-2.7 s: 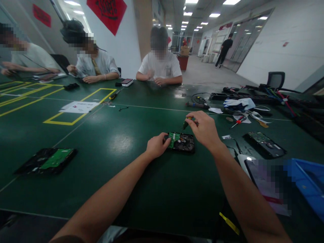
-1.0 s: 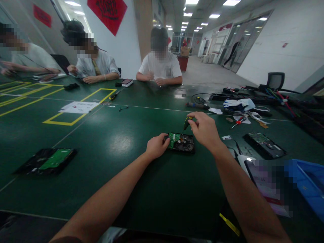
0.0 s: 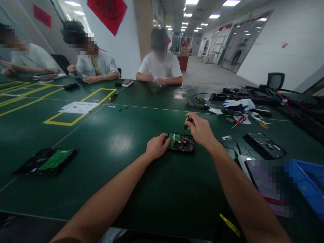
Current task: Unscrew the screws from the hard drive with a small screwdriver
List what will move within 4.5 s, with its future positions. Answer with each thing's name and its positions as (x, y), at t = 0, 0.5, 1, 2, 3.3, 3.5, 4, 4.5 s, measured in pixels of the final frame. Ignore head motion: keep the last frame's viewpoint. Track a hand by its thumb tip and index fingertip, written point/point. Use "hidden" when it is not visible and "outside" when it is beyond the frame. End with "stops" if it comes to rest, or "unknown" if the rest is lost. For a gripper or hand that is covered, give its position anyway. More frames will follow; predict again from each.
right hand: (187, 122)/(184, 117) (184, 120)/(181, 115) (186, 114)/(183, 114) stops

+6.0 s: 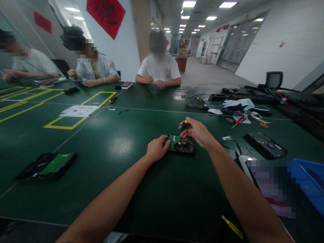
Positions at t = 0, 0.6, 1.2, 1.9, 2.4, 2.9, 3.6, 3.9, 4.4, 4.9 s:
right hand: (185, 117)/(182, 123) (185, 117)/(185, 123) (188, 116)/(185, 118) (190, 115)/(182, 120) (186, 117)/(181, 119) (191, 114)/(184, 118) stops

